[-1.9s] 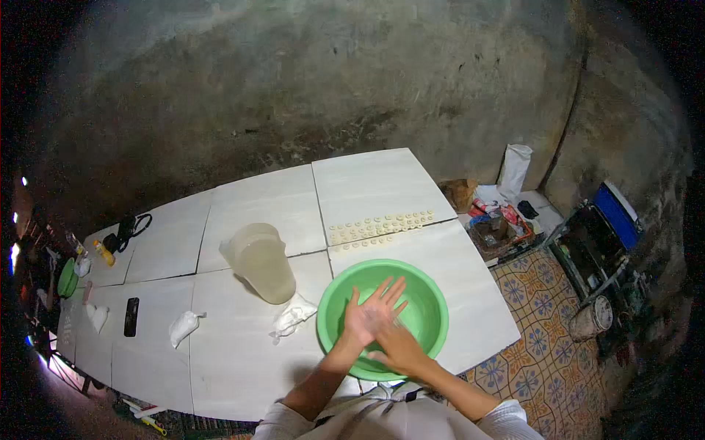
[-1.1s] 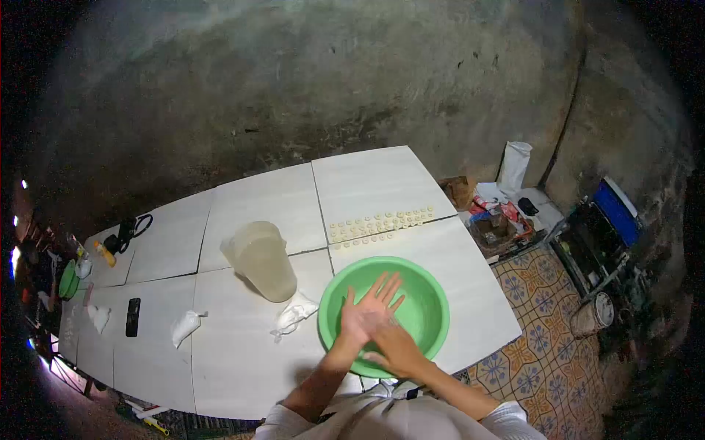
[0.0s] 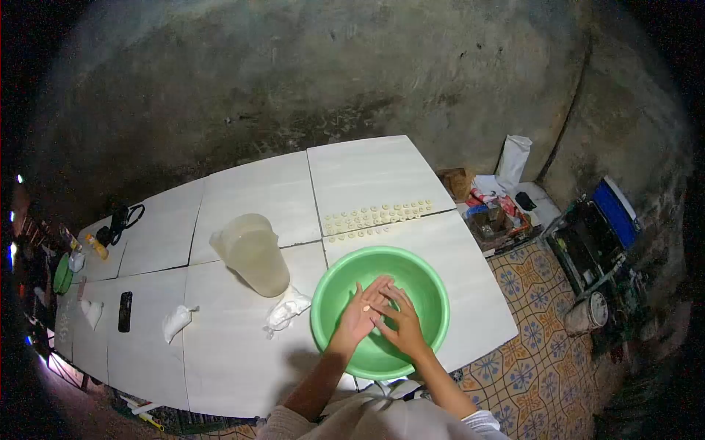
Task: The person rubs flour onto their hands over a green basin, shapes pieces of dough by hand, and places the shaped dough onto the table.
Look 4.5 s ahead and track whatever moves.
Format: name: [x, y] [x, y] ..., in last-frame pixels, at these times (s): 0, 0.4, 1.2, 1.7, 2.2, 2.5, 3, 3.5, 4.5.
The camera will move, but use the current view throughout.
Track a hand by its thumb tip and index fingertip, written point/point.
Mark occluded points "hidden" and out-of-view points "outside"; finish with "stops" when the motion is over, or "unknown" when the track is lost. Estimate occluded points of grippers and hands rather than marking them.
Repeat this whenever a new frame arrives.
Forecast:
small dough piece: [366, 308] [363, 310] [364, 304] [371, 299] [376, 307] [379, 303] [375, 303] [372, 304] [392, 298]
left hand: [357, 279]/[384, 274] [355, 279]/[382, 274] [332, 269]/[380, 259] [336, 270]/[382, 261] [341, 269]/[391, 260] [342, 266]/[394, 252] [334, 277]/[385, 258] [331, 272]/[384, 256] [351, 279]/[386, 271]
right hand: [374, 318]/[373, 303] [371, 320]/[368, 307] [371, 319]/[368, 306] [376, 316]/[372, 302] [387, 318]/[378, 309] [390, 316]/[378, 306] [382, 318]/[376, 307] [376, 318]/[372, 305] [392, 301]/[391, 297]

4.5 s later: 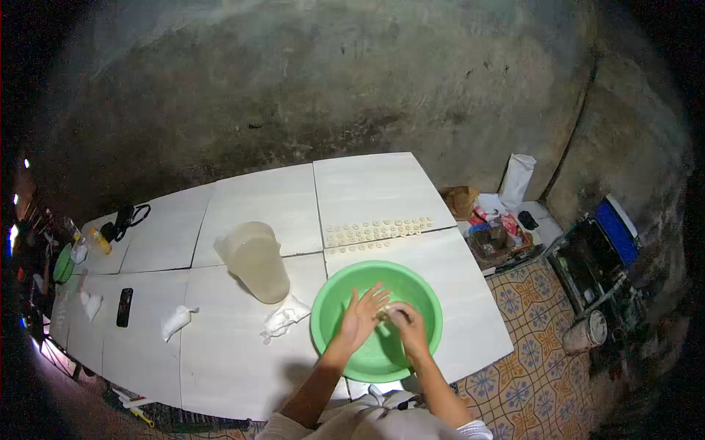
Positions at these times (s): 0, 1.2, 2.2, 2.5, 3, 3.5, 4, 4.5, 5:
left hand: [349, 290]/[383, 284] [380, 309]/[387, 307] [382, 308]/[388, 308] [386, 312]/[387, 307] [385, 313]/[384, 306] [385, 313]/[383, 305] [384, 311]/[387, 308] stops

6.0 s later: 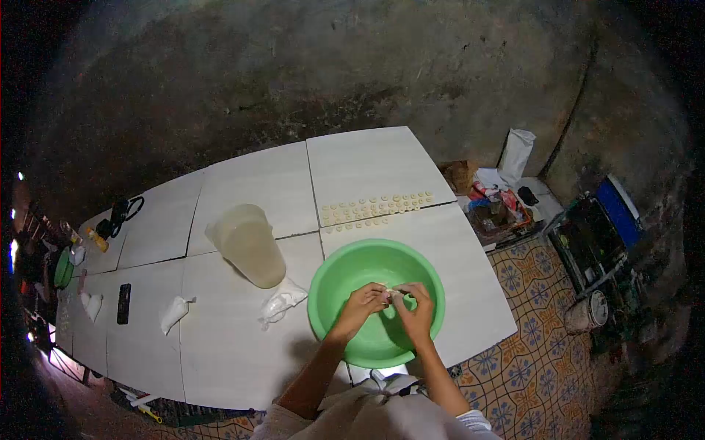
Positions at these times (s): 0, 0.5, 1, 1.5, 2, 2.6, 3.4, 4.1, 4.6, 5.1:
small dough piece: [389, 290] [389, 291] [390, 292] [392, 291] [436, 219] [424, 212] hidden hidden hidden hidden
left hand: [384, 291]/[389, 291] [384, 291]/[388, 290] [383, 291]/[388, 290] [384, 290]/[390, 288] [389, 319]/[384, 303] [388, 327]/[384, 314] [387, 324]/[383, 308] [383, 299]/[380, 292] [387, 284]/[382, 274] [390, 282]/[385, 280]
right hand: [395, 295]/[398, 288] [392, 294]/[395, 289] [395, 293]/[396, 289] [398, 293]/[399, 289] [438, 218]/[437, 218] [426, 207]/[430, 207] [427, 203]/[428, 201] [388, 287]/[384, 279] [391, 281]/[389, 270] [394, 279]/[389, 271]

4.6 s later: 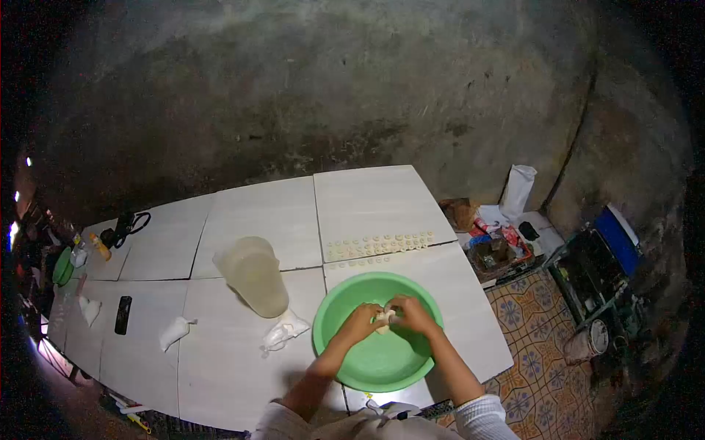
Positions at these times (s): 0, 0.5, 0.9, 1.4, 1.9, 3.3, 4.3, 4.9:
small dough piece: hidden hidden hidden hidden hidden [403, 290] [368, 318] hidden
left hand: [387, 320]/[383, 310] [389, 318]/[385, 316] [387, 309]/[392, 315] [384, 309]/[389, 310] [390, 312]/[390, 316] [393, 319]/[397, 320] [356, 279]/[389, 284] [356, 303]/[391, 287]
right hand: [391, 317]/[389, 307] [394, 315]/[389, 308] [395, 306]/[393, 299] [392, 303]/[388, 296] [393, 305]/[392, 301] [405, 293]/[402, 282] [373, 317]/[372, 309] [363, 323]/[367, 300]

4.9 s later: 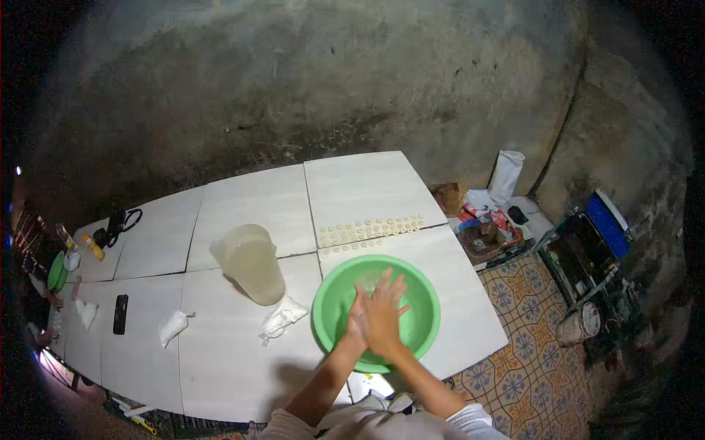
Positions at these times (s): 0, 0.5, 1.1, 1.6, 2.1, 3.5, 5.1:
left hand: [355, 283]/[388, 267] [338, 292]/[379, 282] [335, 294]/[378, 289] [319, 294]/[360, 285] [364, 296]/[398, 296] [337, 288]/[379, 275] [345, 310]/[372, 290]
right hand: [361, 303]/[365, 280] [339, 356]/[328, 331] [328, 338]/[325, 311] [343, 340]/[344, 312] [362, 319]/[362, 294] [368, 329]/[364, 294] [349, 336]/[354, 297]

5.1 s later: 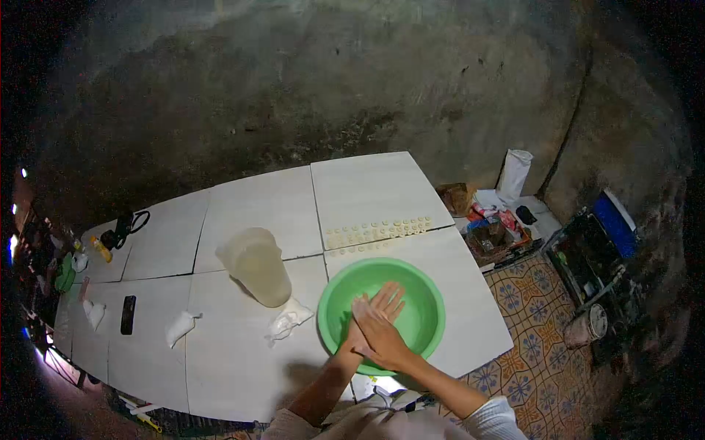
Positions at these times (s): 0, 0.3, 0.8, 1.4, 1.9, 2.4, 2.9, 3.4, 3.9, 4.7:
left hand: [349, 314]/[376, 294] [370, 290]/[388, 282] [345, 284]/[386, 274] [353, 285]/[399, 281] [362, 296]/[393, 287] [367, 297]/[386, 290] [358, 284]/[382, 281] [355, 283]/[381, 281] [348, 280]/[383, 277] [332, 272]/[380, 264]
right hand: [353, 339]/[358, 300] [356, 305]/[354, 279] [329, 338]/[320, 317] [342, 318]/[340, 287] [348, 327]/[348, 296] [362, 328]/[355, 304] [372, 320]/[369, 307] unknown

